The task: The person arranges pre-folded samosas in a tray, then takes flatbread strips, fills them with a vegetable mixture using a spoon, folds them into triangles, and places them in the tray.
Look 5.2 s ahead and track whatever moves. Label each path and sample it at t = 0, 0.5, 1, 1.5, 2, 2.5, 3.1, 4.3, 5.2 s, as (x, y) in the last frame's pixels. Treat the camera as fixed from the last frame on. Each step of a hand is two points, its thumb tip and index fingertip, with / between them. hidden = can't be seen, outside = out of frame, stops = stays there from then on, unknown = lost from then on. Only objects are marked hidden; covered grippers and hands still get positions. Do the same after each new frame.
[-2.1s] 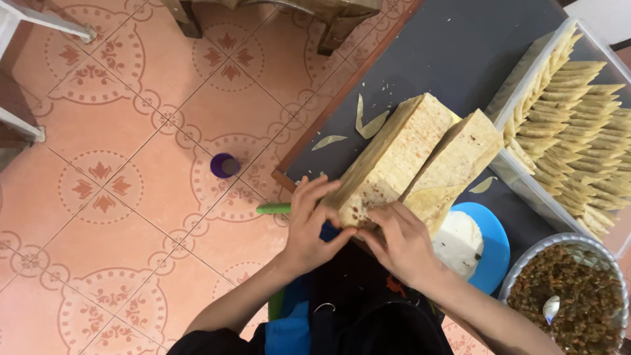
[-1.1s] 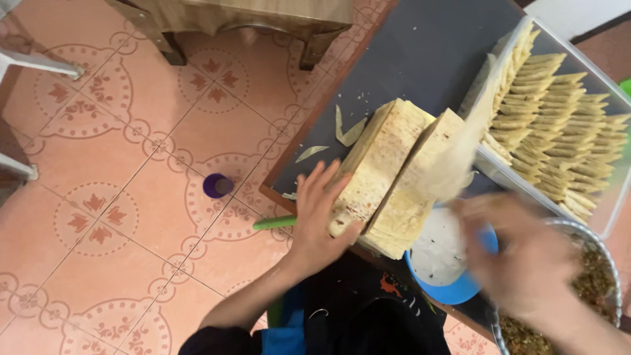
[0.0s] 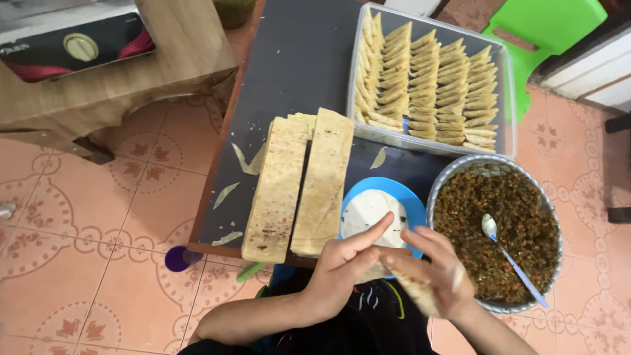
flatbread strip (samosa wrapper): (399, 274) (437, 258) (471, 234) (477, 293) (452, 229) (453, 221) (462, 218) (511, 239) (534, 253)
metal spoon: (510, 258) (510, 258) (510, 258) (510, 258) (518, 259) (487, 243) (483, 261) (517, 270) (530, 271)
left hand: (378, 250)/(392, 214) (415, 243)/(445, 246) (441, 225)/(459, 222) (441, 306)/(465, 283) (419, 253)/(426, 220) (420, 237)/(423, 207) (429, 238)/(432, 211) (476, 249)/(478, 229) (486, 266)/(492, 249)
right hand: (391, 265)/(386, 252) (441, 257)/(477, 231) (461, 294)/(487, 276) (473, 304)/(502, 279) (538, 269)/(545, 261) (506, 259)/(504, 248) (500, 266)/(510, 261) (533, 291)/(542, 298) (543, 314)/(578, 281)

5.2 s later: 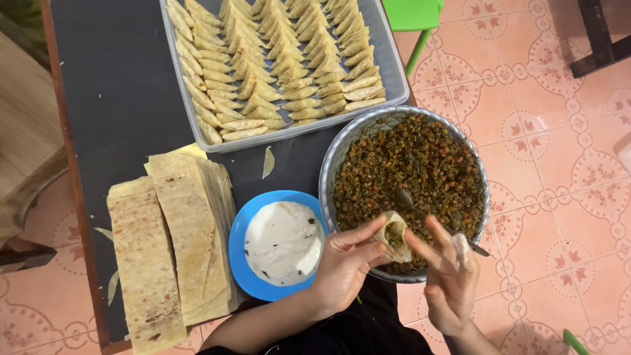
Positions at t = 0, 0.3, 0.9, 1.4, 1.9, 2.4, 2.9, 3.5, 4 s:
flatbread strip (samosa wrapper): (394, 238) (390, 241) (371, 270) (395, 245) (376, 225) (352, 265) (237, 254) (232, 301) (244, 285)
left hand: (379, 245)/(384, 219) (386, 253)/(394, 226) (373, 234)/(384, 215) (367, 239)/(374, 208) (368, 244)/(380, 219) (342, 246)/(364, 244) (259, 265)/(258, 237) (251, 304)/(267, 263) (263, 289)/(270, 238)
right hand: (435, 286)/(461, 236) (422, 277)/(431, 231) (392, 284)/(453, 276) (405, 247)/(447, 221) (391, 252)/(426, 204) (383, 249)/(425, 201) (303, 255)/(281, 239) (314, 254)/(295, 261) (300, 257)/(309, 244)

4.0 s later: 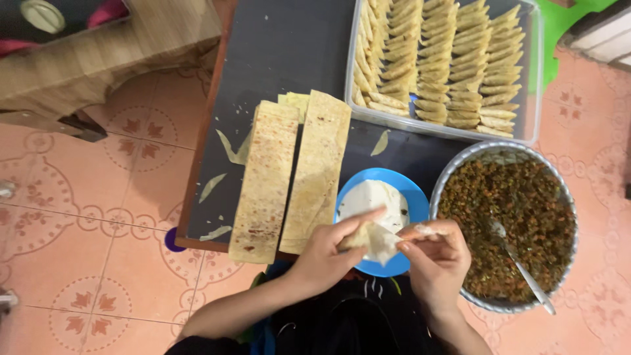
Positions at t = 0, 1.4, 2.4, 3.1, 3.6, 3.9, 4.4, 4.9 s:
flatbread strip (samosa wrapper): (369, 240) (384, 245) (423, 140) (385, 93) stops
flatbread strip (samosa wrapper): (317, 172) (317, 172) (317, 172) (317, 172) (309, 169) (320, 156) (373, 20) (368, 256)
left hand: (360, 254)/(380, 213) (391, 249)/(403, 245) (316, 259)/(316, 232) (283, 253)/(273, 235) (303, 263)/(293, 242) (298, 257)/(286, 237) (321, 217)/(298, 179) (358, 235)/(373, 213)
right hand: (402, 242)/(418, 234) (411, 246)/(410, 230) (454, 144)/(480, 129) (318, 236)/(315, 217) (300, 215)/(301, 204) (357, 146)/(347, 143) (429, 63)/(451, 27) (422, 218)/(426, 192)

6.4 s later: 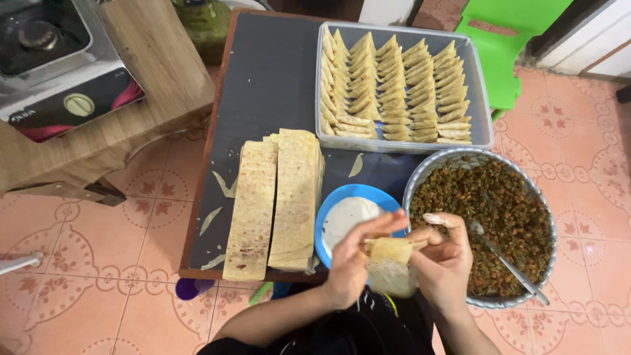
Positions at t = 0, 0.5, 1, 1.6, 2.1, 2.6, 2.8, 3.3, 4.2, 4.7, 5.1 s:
flatbread strip (samosa wrapper): (391, 264) (379, 241) (393, 241) (413, 274) (385, 244) (386, 240) (389, 241) (399, 237) (472, 252) (460, 238) (441, 230)
metal spoon: (506, 261) (506, 261) (506, 261) (506, 261) (497, 255) (497, 250) (492, 229) (472, 242) (520, 257) (547, 236) (496, 248)
left hand: (362, 248)/(388, 218) (363, 225)/(387, 215) (368, 220)/(388, 215) (407, 285)/(422, 250) (374, 257)/(378, 220) (376, 254)/(377, 221) (379, 253)/(380, 222) (389, 249)/(389, 219) (461, 245)/(463, 229) (446, 237)/(451, 218) (434, 239)/(429, 210)
right hand: (407, 248)/(429, 215) (406, 249)/(420, 221) (411, 265)/(433, 247) (428, 262)/(441, 225) (512, 272)/(509, 255) (502, 263)/(508, 245) (509, 251)/(506, 234) (487, 261)/(484, 254) (520, 280)/(530, 286) (537, 265)/(550, 259) (493, 272)/(489, 257)

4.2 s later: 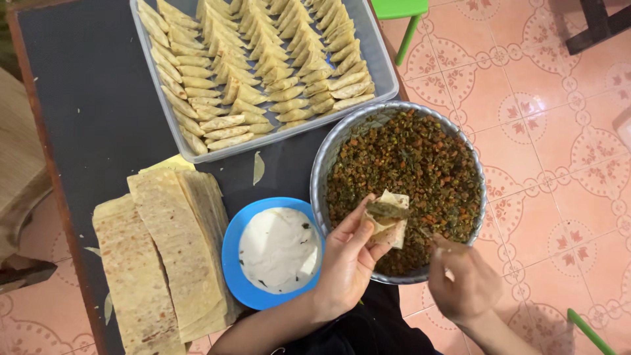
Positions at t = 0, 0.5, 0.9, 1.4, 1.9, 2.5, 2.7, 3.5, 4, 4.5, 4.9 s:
flatbread strip (samosa wrapper): (387, 218) (371, 209) (350, 205) (342, 199) (344, 202) (393, 223) (399, 233) (401, 243) (404, 240) (407, 237) (386, 247)
metal spoon: (422, 230) (443, 202) (395, 231) (387, 243) (432, 226) (421, 205) stops
left hand: (369, 223)/(373, 196) (349, 221)/(355, 191) (340, 226)/(330, 189) (334, 219)/(322, 187) (337, 217)/(328, 188) (374, 234)/(379, 201) (378, 238)/(384, 209) (381, 247)/(392, 224) (389, 244)/(396, 212) (393, 234)/(395, 210) (386, 234)/(393, 198)
right hand: (437, 238)/(444, 247) (449, 219)/(460, 211) (410, 237)/(402, 222) (401, 249)/(398, 234) (460, 240)/(467, 223) (446, 234)/(463, 213) (434, 259)/(449, 237) (426, 262)/(435, 234) (431, 258)/(442, 236) (434, 265)/(502, 231) (396, 275)/(395, 253)

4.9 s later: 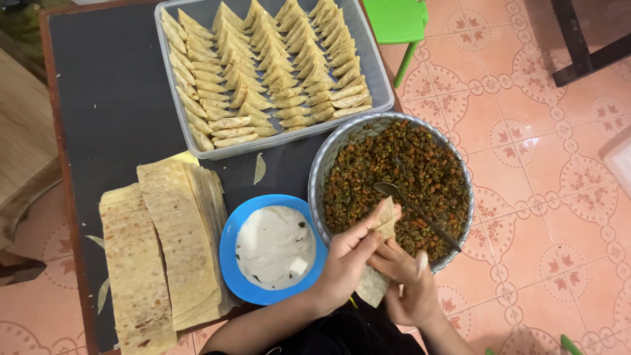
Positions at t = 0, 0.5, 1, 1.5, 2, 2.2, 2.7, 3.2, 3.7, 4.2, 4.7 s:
flatbread strip (samosa wrapper): (380, 247) (435, 220) (374, 213) (321, 234) (225, 262) (236, 272) (268, 270) (259, 282) (277, 275) (265, 276) (273, 273)
left hand: (380, 233)/(387, 200) (384, 237)/(384, 215) (364, 214)/(382, 240) (315, 245)/(320, 267) (224, 277)/(240, 283) (231, 284)/(248, 292) (256, 289)/(280, 267) (234, 284)/(250, 256) (252, 271)/(270, 283) (247, 276)/(259, 281) (250, 261)/(277, 262)
right hand: (389, 277)/(389, 253) (423, 229)/(484, 199) (434, 242)/(436, 234) (383, 231)/(357, 232) (296, 278)/(292, 263) (283, 263)/(265, 271) (294, 261)/(287, 225) (284, 288)/(286, 205) (290, 276)/(299, 212) (285, 290)/(296, 249) (290, 270)/(293, 220)

